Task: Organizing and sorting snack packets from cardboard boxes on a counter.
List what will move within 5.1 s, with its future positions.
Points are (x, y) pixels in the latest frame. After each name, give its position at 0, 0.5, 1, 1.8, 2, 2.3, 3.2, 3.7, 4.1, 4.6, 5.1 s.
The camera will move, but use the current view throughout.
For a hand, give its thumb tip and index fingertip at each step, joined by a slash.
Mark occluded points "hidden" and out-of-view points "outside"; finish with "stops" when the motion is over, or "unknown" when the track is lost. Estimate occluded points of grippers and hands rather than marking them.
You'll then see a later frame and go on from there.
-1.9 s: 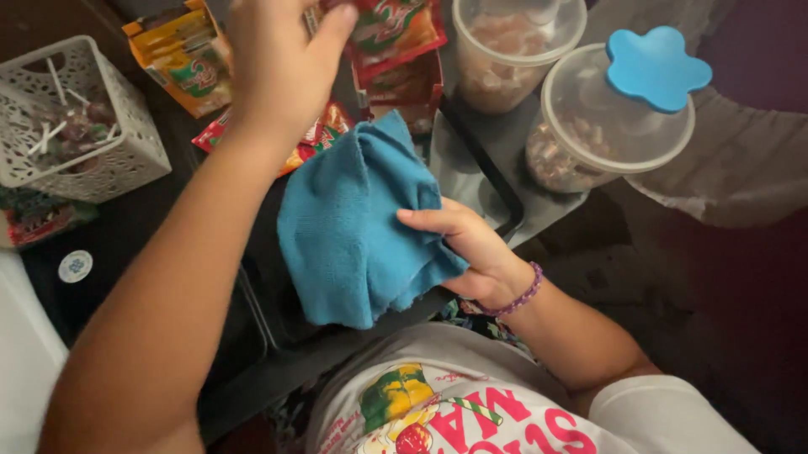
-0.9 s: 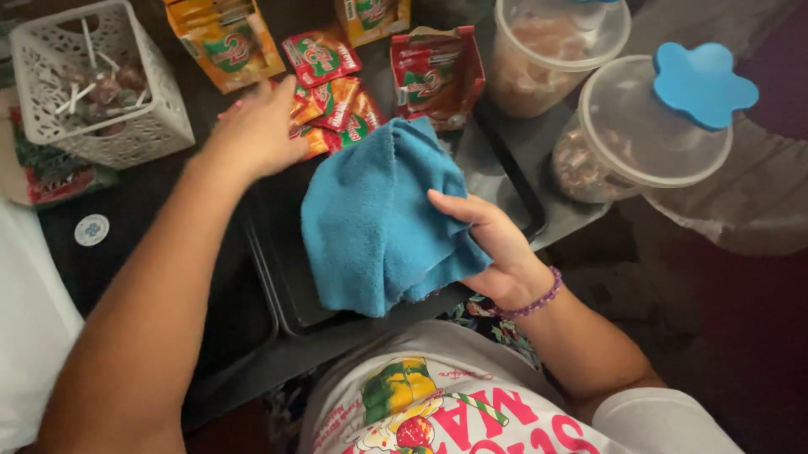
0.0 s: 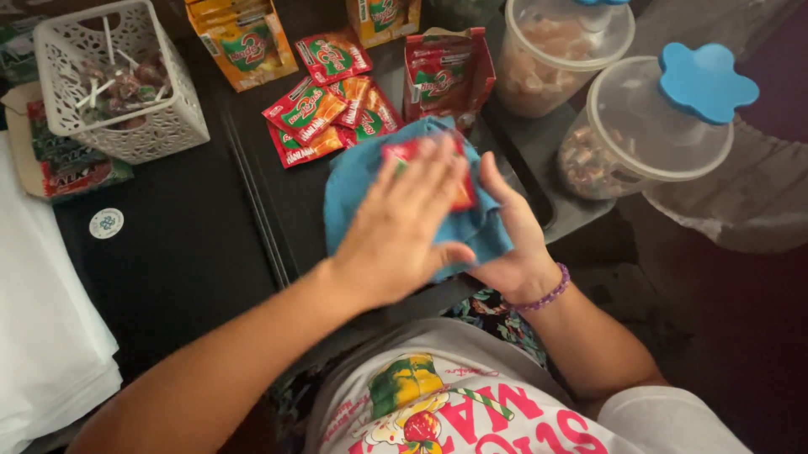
blue cloth: (410, 202) (430, 226) (413, 188) (423, 212) (413, 204) (416, 203) (403, 205) (400, 200) (393, 196) (407, 184) (405, 197)
red snack packet: (432, 173) (413, 164) (442, 184) (501, 99) (537, 18) (512, 14) hidden hidden hidden hidden hidden
red snack packet: (303, 110) (303, 110) (303, 110) (303, 110) (303, 110) (303, 110) (324, 91) (335, 80) (458, 199) (463, 196) (454, 189)
left hand: (477, 256)/(466, 162) (406, 167)/(398, 127) (464, 255)/(470, 181) (442, 112)/(445, 111) (473, 2)/(463, 20) outside (334, 114)/(331, 59) (336, 91)/(347, 52) (469, 232)/(489, 188) (467, 209)/(475, 180) (479, 235)/(466, 157)
right hand: (485, 157)/(433, 167) (472, 151)/(433, 166) (494, 154)/(446, 155) (477, 160)/(433, 163) (481, 161)/(427, 161) (482, 163)/(430, 163) (469, 167)/(428, 166) (460, 175)/(441, 169) (488, 152)/(462, 170) (497, 159)/(456, 167) (498, 153)/(442, 155)

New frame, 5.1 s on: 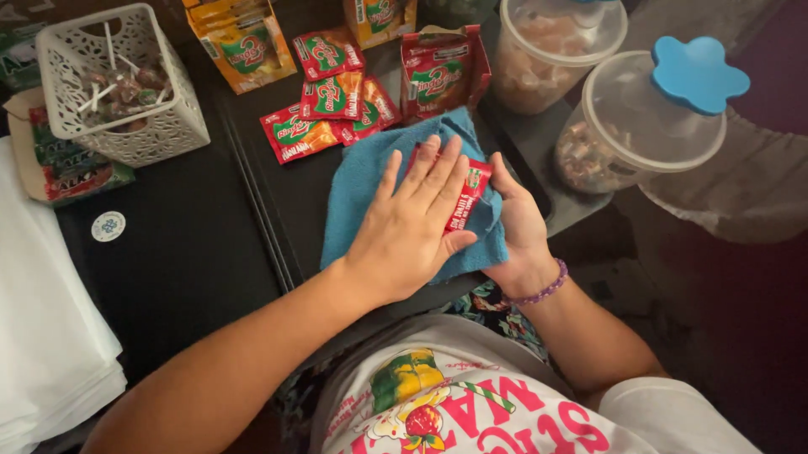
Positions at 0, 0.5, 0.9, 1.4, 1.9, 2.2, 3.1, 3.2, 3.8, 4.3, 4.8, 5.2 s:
blue cloth: (404, 195) (396, 190) (437, 215) (415, 198) (410, 198) (411, 203) (401, 200) (398, 201) (419, 215) (392, 198) (412, 213) (393, 207)
red snack packet: (452, 187) (468, 219) (456, 154) (462, 22) hidden hidden hidden hidden hidden hidden hidden hidden
red snack packet: (331, 96) (331, 96) (331, 96) (331, 96) (331, 96) (354, 98) (454, 166) (457, 172) (446, 176) (447, 186) (447, 174) (454, 189)
left hand: (478, 231)/(463, 155) (485, 289)/(482, 188) (469, 145)/(492, 147) (466, 10)/(463, 18) (374, 107)/(355, 27) (375, 132)/(369, 79) (463, 225)/(459, 156) (467, 228)/(468, 162) (438, 189)/(423, 123) (465, 242)/(443, 145) (426, 171)/(422, 129) (455, 207)/(458, 139)
right hand: (494, 150)/(439, 154) (493, 161)/(443, 171) (492, 156)/(441, 163) (497, 156)/(435, 162) (493, 157)/(437, 162) (492, 158)/(437, 163) (505, 146)/(428, 146) (505, 146)/(433, 150) (486, 150)/(434, 156) (517, 143)/(430, 150) (474, 160)/(431, 163) (483, 157)/(434, 160)

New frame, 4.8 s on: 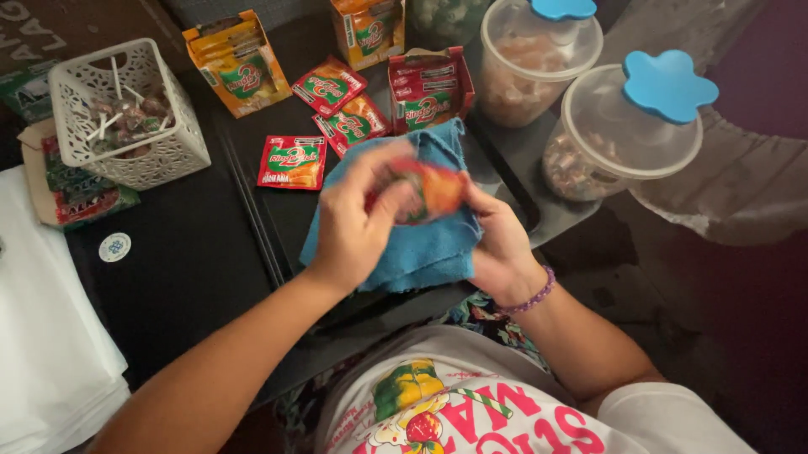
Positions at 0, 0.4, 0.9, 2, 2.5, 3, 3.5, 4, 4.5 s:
blue cloth: (401, 227) (383, 223) (392, 234) (405, 243) (403, 245) (404, 248) (404, 242) (405, 234) (414, 232)
red snack packet: (427, 192) (438, 204) (437, 38) (452, 67) (464, 63) (457, 65) hidden hidden hidden
left hand: (411, 188)/(405, 148) (443, 220)/(442, 156) (379, 67)/(382, 33) (415, 99)/(412, 83) (409, 88)/(422, 67) (414, 97)/(418, 89) (425, 108)/(420, 38) (316, 165)/(307, 113) (300, 168)/(307, 151)
right hand: (459, 175)/(418, 179) (466, 172)/(420, 177) (437, 206)/(409, 194) (440, 206)/(410, 185) (441, 207)/(409, 185) (439, 208)/(410, 188) (442, 203)/(410, 186) (435, 204)/(424, 186) (450, 177)/(431, 177)

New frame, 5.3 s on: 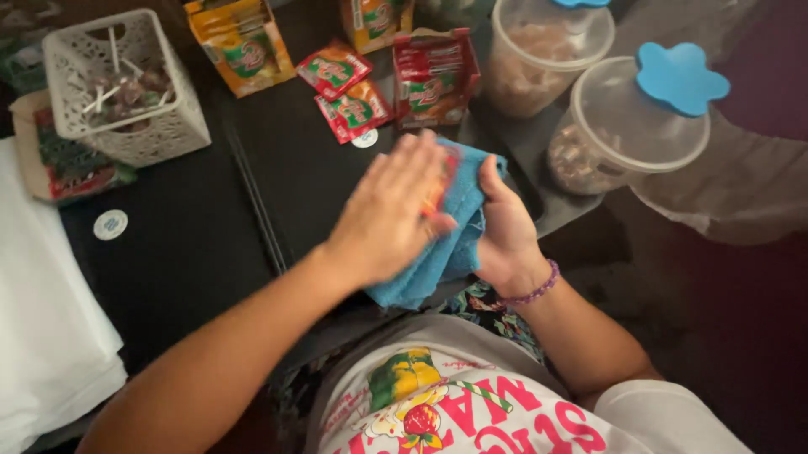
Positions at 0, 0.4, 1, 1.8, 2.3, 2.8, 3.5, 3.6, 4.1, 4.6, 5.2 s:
blue cloth: (439, 240) (422, 186) (420, 191) (449, 222) (418, 239) (413, 230) (414, 230) (413, 231) (417, 229) (418, 225) (417, 221)
red snack packet: (436, 180) (468, 216) (455, 197) (438, 164) (430, 134) (474, 3) (451, 46) (451, 50) hidden hidden hidden
red snack packet: (353, 111) (353, 111) (353, 111) (353, 111) (353, 111) (353, 111) (353, 111) (353, 111) (353, 111) (353, 111) (350, 95)
left hand: (460, 229)/(441, 153) (470, 252)/(488, 192) (475, 245)/(472, 171) (453, 205)/(463, 150) (403, 165)/(420, 84) (447, 2)/outside (435, 69)/(427, 52) (433, 76)/(426, 59) (425, 81)/(441, 35) (357, 142)/(367, 103) (351, 117)/(339, 112)
right hand: (486, 147)/(435, 157) (504, 155)/(455, 166) (500, 153)/(436, 156) (504, 154)/(439, 151) (478, 160)/(416, 175) (477, 162)/(419, 176) (477, 162)/(419, 172) (477, 161)/(418, 175) (477, 161)/(421, 173) (471, 163)/(422, 169) (473, 156)/(417, 167)

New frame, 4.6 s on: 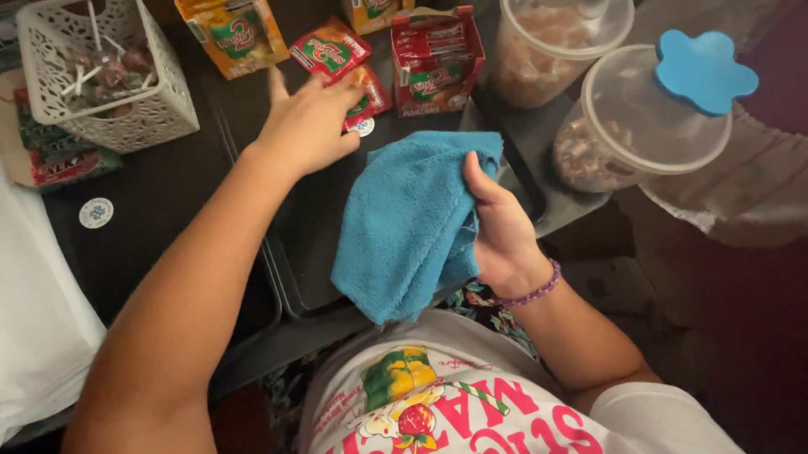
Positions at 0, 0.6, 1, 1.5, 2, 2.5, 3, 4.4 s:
blue cloth: (410, 224) (410, 220) (436, 202) (417, 180) (447, 220) (443, 234) (445, 179) (431, 209)
red snack packet: (360, 97) (334, 87) (410, 177) (445, 222) (406, 174) (425, 191) (480, 255) (469, 23)
left hand: (351, 133)/(362, 92) (342, 109)/(330, 103) (474, 256)/(473, 174) (460, 248)/(488, 217) (450, 207)/(440, 132) (457, 224)/(450, 138) (427, 251)/(485, 218) (397, 46)/(435, 26)
right hand: (467, 161)/(416, 166) (470, 154)/(411, 163) (499, 150)/(439, 151) (501, 150)/(446, 183) (501, 151)/(430, 147) (500, 148)/(429, 147) (514, 151)/(454, 156) (511, 150)/(440, 149)

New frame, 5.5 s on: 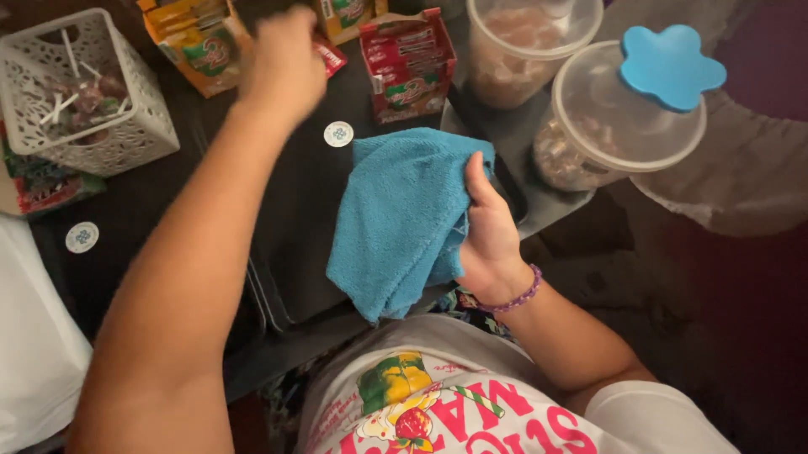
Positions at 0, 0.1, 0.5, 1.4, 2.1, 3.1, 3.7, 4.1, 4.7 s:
blue cloth: (401, 221) (402, 219) (402, 217) (396, 180) (420, 230) (433, 243) (395, 231) (268, 241) (243, 261)
red snack packet: (323, 58) (323, 58) (308, 77) (428, 208) (386, 176) (403, 196) (335, 134) (124, 29) (291, 134)
left hand: (299, 53)/(313, 42) (338, 98)/(313, 70) (305, 86)/(298, 89) (447, 278)/(447, 202) (400, 189)/(383, 123) (428, 219)/(422, 147) (367, 156)/(285, 65) (141, 28)/outside (301, 139)/(280, 118)
right hand: (475, 156)/(416, 160) (474, 157)/(415, 163) (471, 155)/(413, 159) (479, 157)/(420, 172) (477, 159)/(404, 156) (481, 159)/(409, 159) (458, 155)/(387, 160) (270, 157)/(252, 179) (405, 25)/outside

